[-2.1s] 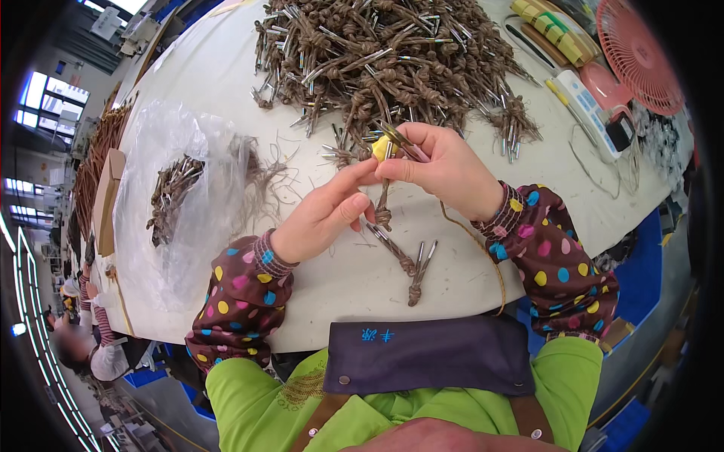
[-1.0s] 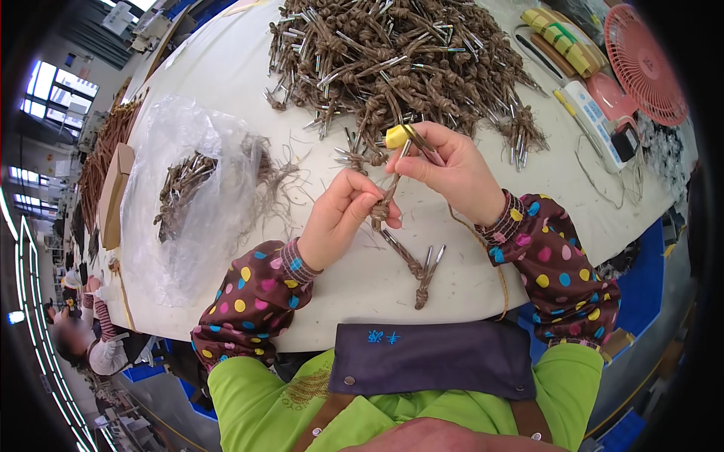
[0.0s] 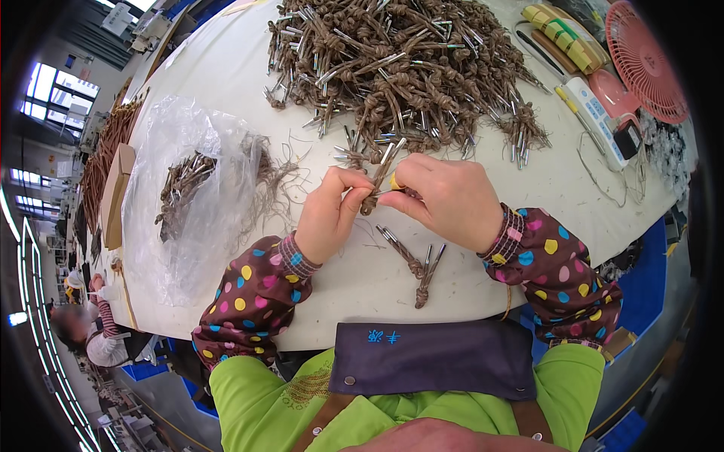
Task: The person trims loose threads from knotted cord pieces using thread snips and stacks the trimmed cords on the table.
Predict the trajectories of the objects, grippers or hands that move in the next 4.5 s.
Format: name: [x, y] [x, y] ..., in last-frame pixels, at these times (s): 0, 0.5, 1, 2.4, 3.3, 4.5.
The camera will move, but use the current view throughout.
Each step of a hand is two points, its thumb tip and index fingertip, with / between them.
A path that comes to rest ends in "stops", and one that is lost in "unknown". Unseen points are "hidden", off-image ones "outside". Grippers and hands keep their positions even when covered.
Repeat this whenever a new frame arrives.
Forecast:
thread snips: [403, 193] [415, 167] [396, 219] [389, 165] [390, 173] [391, 180]
knotted brown cord with metal tips: [378, 179] [390, 192] [388, 258] stops
knotted brown cord with metal tips: [352, 156] [352, 156] [354, 164] [361, 168] [375, 195] [372, 188]
left hand: [362, 189]/[360, 182] [357, 206]/[357, 200] [344, 178]/[345, 160] [352, 172]/[359, 166] [342, 176]/[345, 170] [346, 170]/[340, 161]
right hand: [388, 199]/[413, 188] [399, 183]/[405, 169] [393, 230]/[396, 211] [368, 179]/[366, 156] [379, 195]/[376, 190] [378, 189]/[384, 176]

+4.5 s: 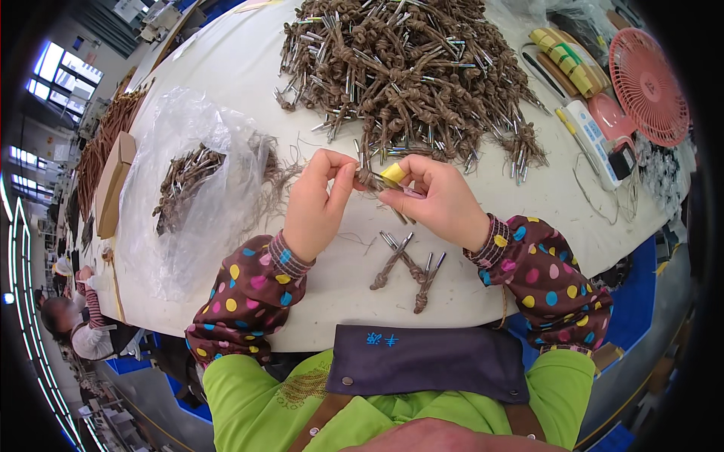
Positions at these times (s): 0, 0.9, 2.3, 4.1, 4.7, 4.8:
thread snips: [398, 188] [411, 168] [405, 184] [409, 182] [411, 179] [403, 194]
knotted brown cord with metal tips: [382, 193] [393, 186] [387, 208] [384, 203] [368, 183] [365, 180]
left hand: [355, 175]/[349, 165] [359, 186]/[355, 148] [356, 180]/[361, 178] [365, 207]/[362, 204] [362, 188]/[363, 191] [356, 184]/[357, 187]
right hand: [385, 194]/[391, 183] [395, 184]/[394, 190] [393, 193]/[413, 176] [404, 189]/[403, 166] [397, 192]/[412, 159] [391, 201]/[411, 183]

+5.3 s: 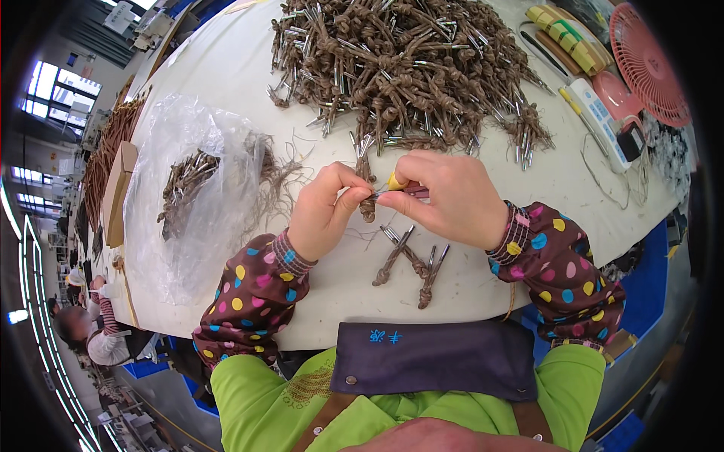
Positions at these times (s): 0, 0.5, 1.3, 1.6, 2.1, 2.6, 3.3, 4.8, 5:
thread snips: [403, 192] [404, 194] [408, 157] [422, 149] [424, 153] [430, 143] [423, 152] [418, 160] [413, 185]
knotted brown cord with metal tips: [365, 181] [367, 183] [386, 188] [398, 191] [393, 191] [400, 182] [392, 194] [403, 201] [412, 218]
left hand: [364, 190]/[360, 188] [367, 193]/[363, 191] [386, 209]/[381, 208] [357, 179]/[363, 148] [378, 202]/[385, 197] [360, 186]/[368, 148] [377, 206]/[382, 202] [368, 210]/[373, 190] [357, 238]/[380, 205]
right hand: [386, 199]/[413, 187] [388, 201]/[413, 188] [383, 182]/[389, 171] [398, 174]/[400, 164] [395, 180]/[396, 163] [403, 164]/[407, 153] [396, 174]/[389, 156] [399, 179]/[405, 167] [414, 199]/[420, 182]

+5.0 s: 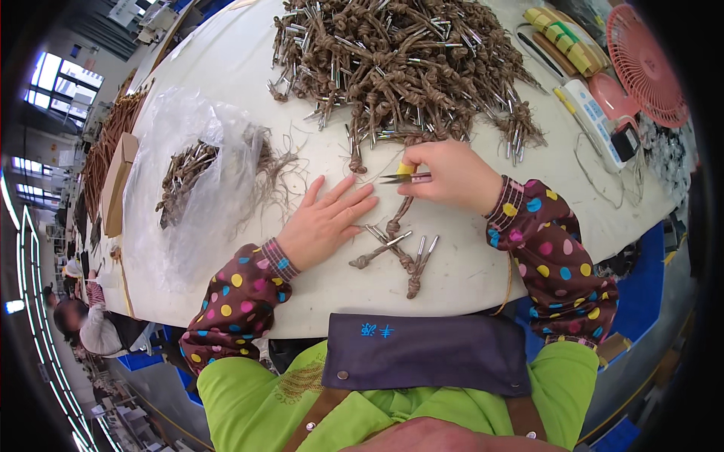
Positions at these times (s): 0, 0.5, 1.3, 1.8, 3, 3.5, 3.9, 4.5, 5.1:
thread snips: [406, 179] [395, 197] [363, 164] [413, 141] [394, 160] [384, 167] [395, 159] [400, 158] [413, 152]
knotted brown cord with metal tips: [355, 150] [355, 150] [359, 189] [381, 162] [371, 165] [372, 170] [357, 149] [376, 158] [377, 153]
left hand: [350, 230]/[373, 198] [355, 165]/[339, 147] [348, 191]/[344, 187] [371, 172]/[361, 133] [353, 165]/[356, 157] [359, 170]/[362, 166] [337, 143]/[346, 142] [356, 165]/[357, 150] [313, 136]/[308, 119]
right hand: [406, 192]/[413, 176] [391, 213]/[397, 183] [381, 172]/[379, 157] [388, 160]/[388, 146] [386, 172]/[412, 152] [394, 181]/[413, 165] [384, 171]/[394, 149] [389, 167]/[397, 164] [391, 158]/[400, 163]

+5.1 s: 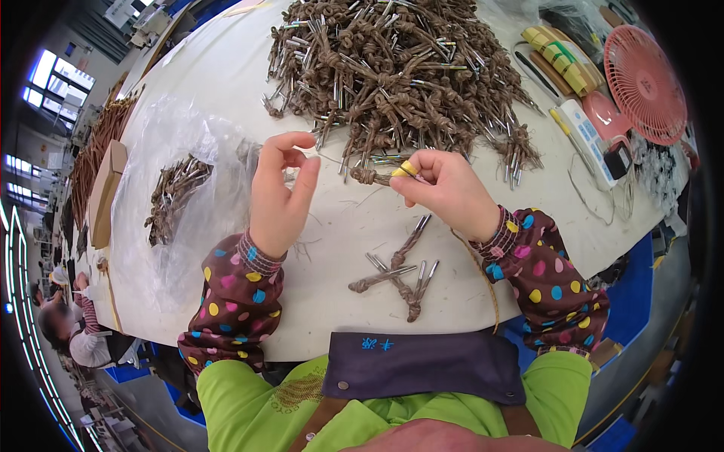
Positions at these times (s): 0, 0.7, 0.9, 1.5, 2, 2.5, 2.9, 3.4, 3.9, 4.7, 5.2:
thread snips: [414, 176] [405, 179] [404, 177] [408, 172] [395, 198] [394, 194] [392, 193] [400, 186] [405, 185] [403, 185] [391, 201]
knotted brown cord with metal tips: [381, 179] [379, 186] [378, 187] [378, 183] [370, 197] [381, 217] [379, 217] [372, 192] [375, 216] [356, 187] [360, 189]
left hand: [313, 157]/[308, 140] [334, 185]/[355, 168] [334, 181]/[351, 166] [334, 177]/[342, 165] [338, 182]/[340, 173] [351, 191]/[351, 184] [351, 190]/[352, 183] [349, 183]/[350, 163] [368, 217]/[372, 222] [348, 185]/[350, 185] [352, 190]/[352, 187]
right hand: [392, 182]/[400, 186] [385, 190]/[392, 194] [387, 191]/[392, 197] [389, 184]/[393, 189] [380, 203]/[393, 198] [379, 206]/[403, 186] [379, 203]/[400, 185] [390, 200]/[399, 192] [387, 201]/[398, 188] [386, 200]/[405, 171] [378, 211]/[401, 198]

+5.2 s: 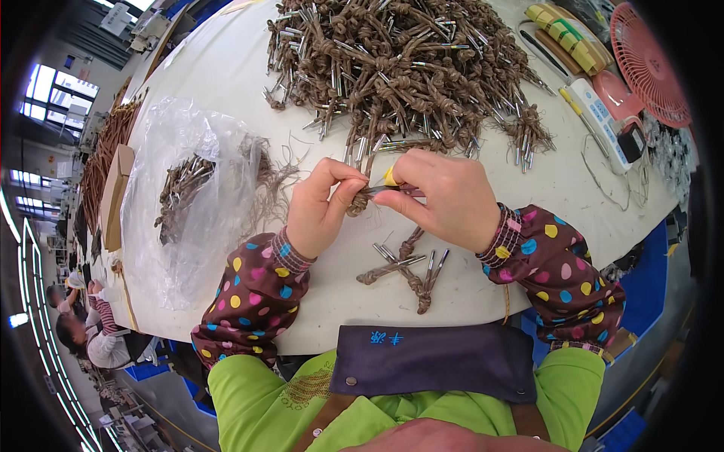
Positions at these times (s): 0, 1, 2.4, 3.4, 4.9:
thread snips: [396, 190] [389, 179] [427, 135] [414, 146] [400, 189]
knotted brown cord with metal tips: [364, 179] [371, 181] [391, 164] [387, 187] [371, 170]
left hand: [356, 180]/[356, 176] [361, 182]/[356, 163] [338, 158]/[335, 158] [371, 193]/[371, 187] [360, 182]/[359, 179]
right hand: [383, 201]/[407, 186] [371, 200]/[382, 172] [393, 155]/[395, 141] [392, 163]/[384, 151] [389, 200]/[414, 184]

